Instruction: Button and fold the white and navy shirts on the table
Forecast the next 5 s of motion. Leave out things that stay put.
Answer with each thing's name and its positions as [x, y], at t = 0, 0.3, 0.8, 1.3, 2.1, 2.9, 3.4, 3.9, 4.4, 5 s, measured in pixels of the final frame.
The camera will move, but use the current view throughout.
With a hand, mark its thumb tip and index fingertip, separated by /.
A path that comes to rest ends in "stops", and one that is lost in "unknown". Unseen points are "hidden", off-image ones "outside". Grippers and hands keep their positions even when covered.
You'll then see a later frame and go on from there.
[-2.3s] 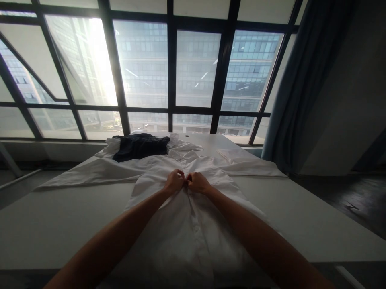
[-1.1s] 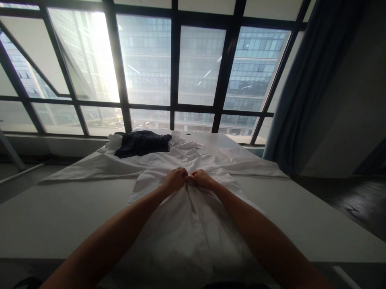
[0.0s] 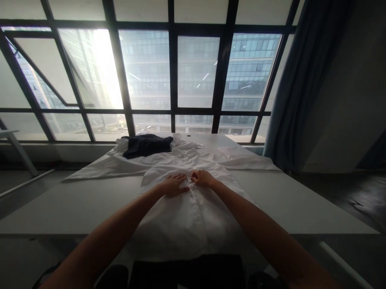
white button-up shirt: [189, 183] [187, 174] stops
left hand: [190, 189]/[188, 178] [187, 179]/[185, 171] [188, 181]/[187, 180] [189, 186]/[188, 185] [189, 182]/[190, 184] [195, 178]/[187, 188] stops

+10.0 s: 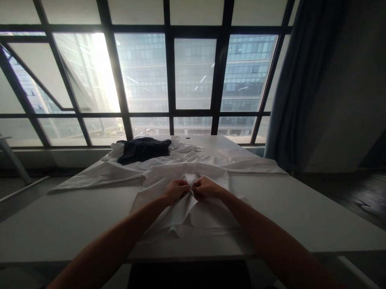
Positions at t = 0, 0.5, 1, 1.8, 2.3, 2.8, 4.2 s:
white button-up shirt: [189, 177] [189, 177] [189, 178] [192, 199] [191, 199] [190, 197] [186, 185]
left hand: [192, 189]/[189, 189] [192, 189]/[187, 183] [190, 189]/[188, 187] [184, 252]/[196, 211] [175, 202]/[177, 186] [184, 187]/[181, 180] [174, 170]/[171, 165]
right hand: [194, 192]/[194, 195] [195, 192]/[194, 195] [198, 194]/[196, 197] [226, 221]/[211, 195] [212, 189]/[215, 179] [204, 175]/[209, 174] [195, 155]/[196, 153]

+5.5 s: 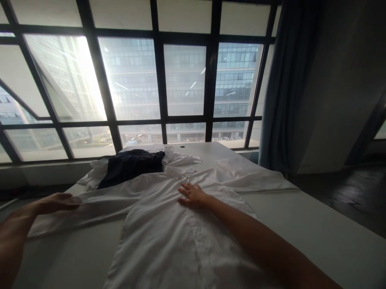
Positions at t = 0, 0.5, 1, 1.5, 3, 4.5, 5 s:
white button-up shirt: [190, 213] [189, 223] [199, 240] [198, 246] [197, 234] [184, 221] [195, 236]
right hand: [177, 200]/[178, 189] [178, 198]/[180, 189] [210, 209]/[211, 216] [192, 214]/[204, 229] [226, 246]/[225, 238] [197, 182]/[194, 180] [250, 242]/[245, 237]

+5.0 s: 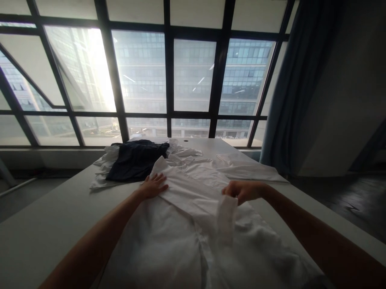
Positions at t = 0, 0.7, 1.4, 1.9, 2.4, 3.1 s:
white button-up shirt: [192, 207] [192, 207] [191, 203] [191, 197] [194, 188] [197, 196]
left hand: [167, 185]/[166, 177] [167, 193]/[166, 176] [168, 173]/[166, 170] [161, 159]/[160, 158] unknown
right hand: [233, 209]/[231, 207] [250, 223]/[235, 210] [196, 230]/[181, 206] [179, 214]/[169, 194] [180, 213]/[170, 194] [179, 208]/[171, 192]

